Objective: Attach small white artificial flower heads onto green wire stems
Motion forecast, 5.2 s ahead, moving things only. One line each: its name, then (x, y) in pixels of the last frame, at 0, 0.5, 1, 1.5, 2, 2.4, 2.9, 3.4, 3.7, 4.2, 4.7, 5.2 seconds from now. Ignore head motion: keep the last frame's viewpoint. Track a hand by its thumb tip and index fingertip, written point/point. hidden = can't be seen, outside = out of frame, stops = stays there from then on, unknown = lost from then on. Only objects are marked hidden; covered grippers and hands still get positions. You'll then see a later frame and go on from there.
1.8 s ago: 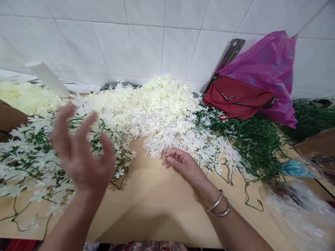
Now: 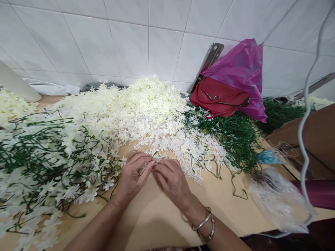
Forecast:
forked green wire stem: (154, 156) (159, 185) (161, 190) (161, 190) (161, 190) (161, 190) (161, 190) (161, 190) (161, 190) (165, 194) (161, 180) (160, 182)
small white flower head: hidden hidden hidden (160, 146) (160, 154) (170, 156) (172, 154) (172, 157) (173, 156) (185, 152) (175, 155) (172, 163)
left hand: (152, 162)/(154, 163) (159, 174)/(164, 173) (157, 155)/(159, 153) (160, 144)/(158, 146) (165, 150)/(159, 152) (173, 155)/(169, 155) (170, 158)/(171, 156) (166, 157)/(167, 155) (155, 150)/(154, 146) (169, 171)/(170, 170) (163, 164)/(165, 165) (164, 165)/(166, 164)
right hand: (156, 169)/(152, 171) (173, 155)/(169, 155) (174, 157)/(169, 161) (181, 153)/(174, 150) (173, 158)/(174, 158) (175, 156)/(174, 159) (173, 157)/(174, 158) (174, 158)/(174, 159) (174, 157)/(176, 158) (185, 151)/(189, 153) (175, 155)/(176, 155) (172, 162)/(172, 162)

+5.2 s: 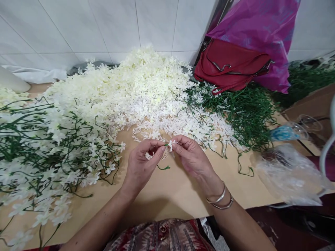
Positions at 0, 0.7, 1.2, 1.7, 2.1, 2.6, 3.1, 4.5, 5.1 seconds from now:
forked green wire stem: (160, 165) (157, 168) (154, 171) (158, 166) (158, 171) (159, 171) (146, 192) (146, 184) (146, 184)
small white flower head: (171, 145) (163, 147) (163, 150) (163, 146) (164, 151) (164, 151) (159, 162) (163, 176) (163, 176)
small white flower head: hidden hidden hidden hidden hidden hidden hidden (144, 141) (173, 168)
left hand: (163, 148)/(165, 147) (160, 149)/(160, 152) (159, 151)/(160, 154) (157, 149)/(159, 150) (159, 152)/(161, 154) (161, 151)/(163, 153) (152, 167)/(154, 166) (142, 142)/(142, 139) (166, 167)/(172, 168)
right hand: (170, 144)/(171, 144) (162, 147)/(164, 148) (161, 149)/(163, 150) (166, 146)/(164, 141) (163, 149)/(165, 149) (162, 149)/(165, 149) (173, 142)/(172, 143) (164, 150)/(157, 154) (153, 160)/(146, 144)

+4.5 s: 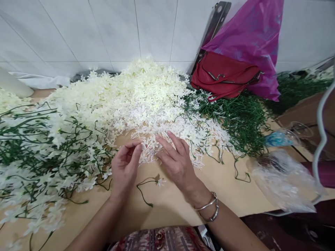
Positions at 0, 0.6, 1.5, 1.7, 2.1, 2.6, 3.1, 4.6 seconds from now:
forked green wire stem: (143, 190) (143, 190) (143, 190) (143, 190) (143, 190) (143, 190) (143, 190) (151, 174)
small white flower head: (161, 182) (161, 182) (161, 182) (161, 182) (161, 182) (161, 182) (161, 182) (165, 176)
small white flower head: (142, 146) (170, 172) (149, 144) (154, 147) (158, 150) (160, 151) (165, 149) (156, 165)
left hand: (140, 147)/(140, 143) (163, 171)/(168, 172) (146, 145)/(144, 144) (152, 148)/(150, 145) (156, 150)/(156, 148) (159, 154)/(161, 149) (145, 156)/(146, 153) (149, 168)/(151, 168)
right hand: (161, 154)/(154, 158) (150, 164)/(144, 149) (161, 154)/(157, 153) (164, 153)/(161, 152) (163, 152)/(160, 153) (164, 153)/(162, 157) (169, 148)/(166, 146) (154, 164)/(158, 167)

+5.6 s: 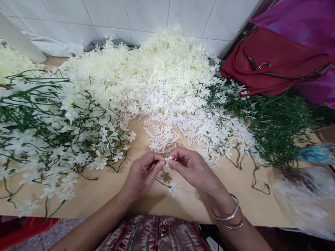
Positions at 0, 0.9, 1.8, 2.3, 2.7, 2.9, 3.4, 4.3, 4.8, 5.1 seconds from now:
small white flower head: (174, 188) (164, 187) hidden hidden hidden hidden hidden hidden hidden hidden
small white flower head: hidden hidden hidden hidden (163, 147) (165, 147) (164, 137) (170, 143) (169, 143) (172, 147)
left hand: (163, 162)/(164, 165) (163, 161)/(164, 165) (143, 154)/(146, 148) (152, 154)/(159, 145) (155, 149)/(158, 148) (164, 146)/(163, 145) (162, 139)/(161, 136) (169, 148)/(172, 142) (169, 148)/(169, 145) (169, 151)/(172, 147)
right hand: (168, 161)/(171, 166) (167, 159)/(171, 163) (182, 145)/(181, 145) (182, 144)/(181, 147) (190, 151)/(185, 153) (188, 153)/(185, 159) (179, 139)/(176, 141) (174, 145)/(175, 148) (173, 144)/(173, 144) (174, 144)/(170, 142)

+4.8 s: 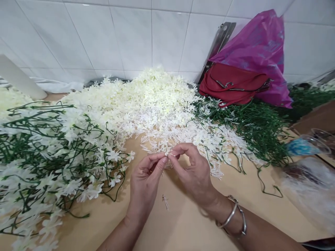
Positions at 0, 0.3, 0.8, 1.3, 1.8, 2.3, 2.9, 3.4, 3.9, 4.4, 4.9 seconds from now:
small white flower head: (168, 154) (172, 157) (173, 155) (196, 132) (192, 133) (189, 132) (187, 132) (185, 135) (177, 143) (189, 133) (182, 140)
small white flower head: hidden hidden hidden hidden hidden hidden hidden (169, 144) (170, 152) (177, 160) (177, 160)
left hand: (169, 158)/(168, 156) (169, 162)/(171, 157) (169, 164)/(172, 155) (190, 220)/(185, 225) (182, 154)/(183, 154) (163, 137)/(167, 130) (159, 126)/(160, 126) (172, 148)/(165, 139) (168, 154)/(169, 146) (152, 142)/(156, 137) (170, 128)/(175, 118)
right hand: (172, 155)/(172, 153) (173, 154)/(169, 151) (176, 153)/(174, 156) (197, 134)/(199, 136) (194, 134)/(194, 134) (188, 134)/(189, 134) (188, 134)/(189, 135) (186, 137)/(184, 135) (180, 143)/(179, 141) (191, 135)/(190, 135) (186, 141)/(182, 142)

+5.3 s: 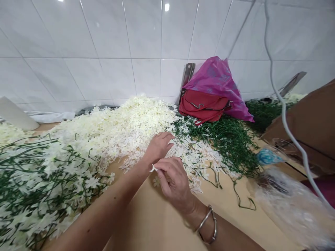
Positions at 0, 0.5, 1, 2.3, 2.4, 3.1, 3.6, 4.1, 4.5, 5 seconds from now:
small white flower head: (153, 168) (158, 162) (151, 169) (145, 179) (145, 181) (144, 180) (143, 178) stops
green wire stem: hidden (159, 137) (129, 169) (138, 168) (140, 171) (146, 179) (140, 174) (143, 176) stops
left hand: (170, 142)/(174, 138) (154, 139)/(156, 140) (135, 170)/(133, 171) (139, 173)/(134, 181) (139, 174)/(134, 181) (142, 176)/(138, 179) (141, 175)/(136, 179) (142, 176)/(138, 179) (141, 175)/(137, 177) (143, 175)/(143, 181)
right hand: (159, 167)/(153, 168) (162, 163)/(157, 164) (153, 168)/(153, 166) (141, 179)/(147, 178) (141, 179)/(147, 178) (141, 179)/(146, 179) (140, 182)/(147, 175) (142, 181)/(146, 178) (139, 180)/(145, 177) (142, 178)/(147, 176)

